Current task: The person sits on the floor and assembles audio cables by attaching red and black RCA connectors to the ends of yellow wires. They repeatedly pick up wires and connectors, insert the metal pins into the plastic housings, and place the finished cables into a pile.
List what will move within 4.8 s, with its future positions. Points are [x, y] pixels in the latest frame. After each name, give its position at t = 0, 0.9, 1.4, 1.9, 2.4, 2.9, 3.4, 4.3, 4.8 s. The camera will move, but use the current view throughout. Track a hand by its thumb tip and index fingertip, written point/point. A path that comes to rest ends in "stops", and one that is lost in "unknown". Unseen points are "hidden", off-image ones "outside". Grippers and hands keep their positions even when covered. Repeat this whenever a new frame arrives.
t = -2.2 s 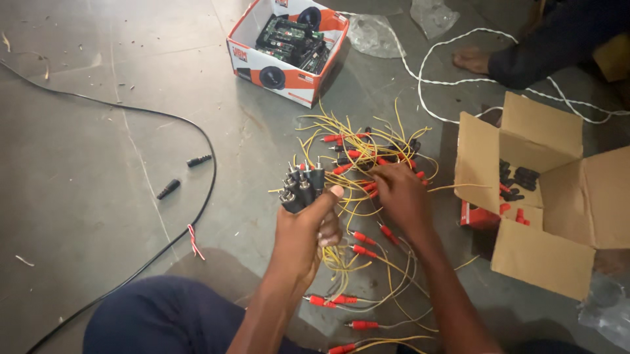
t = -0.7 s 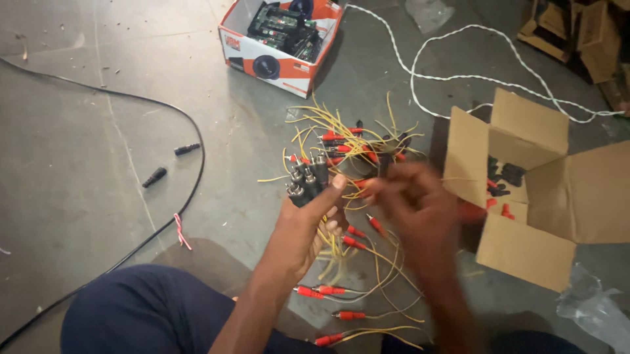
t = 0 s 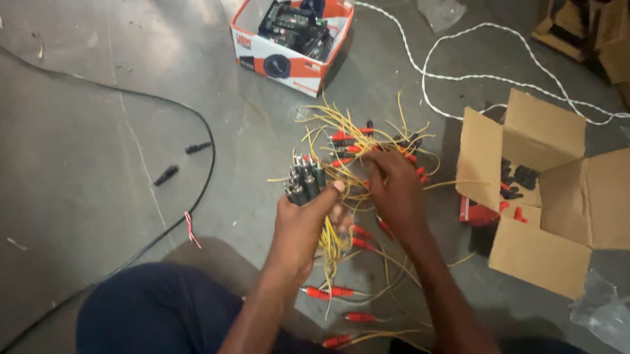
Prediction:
bunch of yellow wires with black RCA plugs: [307, 189] [302, 187] [304, 189] [301, 188] [325, 195] [293, 184] [296, 182] [273, 182] [281, 181]
yellow wire with black RCA plug: [376, 162] [490, 69] [325, 177] [325, 169] hidden hidden hidden hidden hidden
yellow wire with black RCA plug: hidden hidden hidden hidden hidden [352, 149] [313, 176] hidden hidden
left hand: [338, 187]/[336, 195] [336, 177]/[331, 189] [333, 174]/[331, 185] [328, 176]/[333, 187] [358, 205]/[354, 202] [328, 178]/[317, 189] [325, 173]/[324, 184] [311, 172]/[299, 186] [315, 172]/[301, 186]
right hand: [369, 167]/[365, 156] [463, 85]/[464, 91] [330, 211]/[328, 195] [344, 199]/[333, 187] [382, 169]/[359, 168] [356, 149]/[362, 146] [328, 199]/[329, 189] [382, 181]/[381, 176] [393, 167]/[390, 155]

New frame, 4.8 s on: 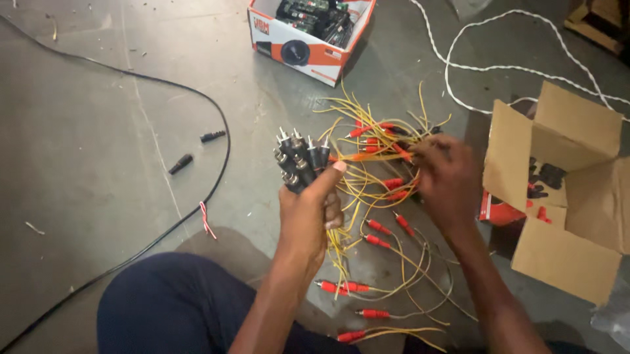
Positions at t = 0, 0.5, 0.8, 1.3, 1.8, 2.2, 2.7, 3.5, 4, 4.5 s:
bunch of yellow wires with black RCA plugs: [303, 172] [325, 175] [360, 193] [374, 199] [342, 182] [345, 180] [355, 186] [375, 203] [366, 191] [314, 173]
yellow wire with black RCA plug: [421, 155] [483, 252] [408, 220] [408, 199] [368, 172] hidden hidden hidden hidden hidden
yellow wire with black RCA plug: hidden [420, 200] [420, 200] [420, 200] [420, 200] [429, 199] [574, 235] [409, 204] hidden hidden
left hand: [339, 164]/[325, 178] [362, 172]/[343, 188] [396, 194]/[393, 201] [402, 193]/[395, 215] [384, 187]/[371, 193] [385, 192]/[366, 200] [394, 196]/[387, 199] [406, 229]/[412, 208] [390, 208]/[397, 202] [351, 172]/[348, 181]
right hand: [415, 160]/[413, 148] [469, 266]/[467, 237] [403, 239]/[416, 206] [424, 206]/[411, 179] [458, 178]/[448, 180] [423, 200]/[430, 194] [584, 204]/[591, 200] [424, 198]/[406, 192] [398, 223]/[399, 189] [349, 255]/[351, 255]

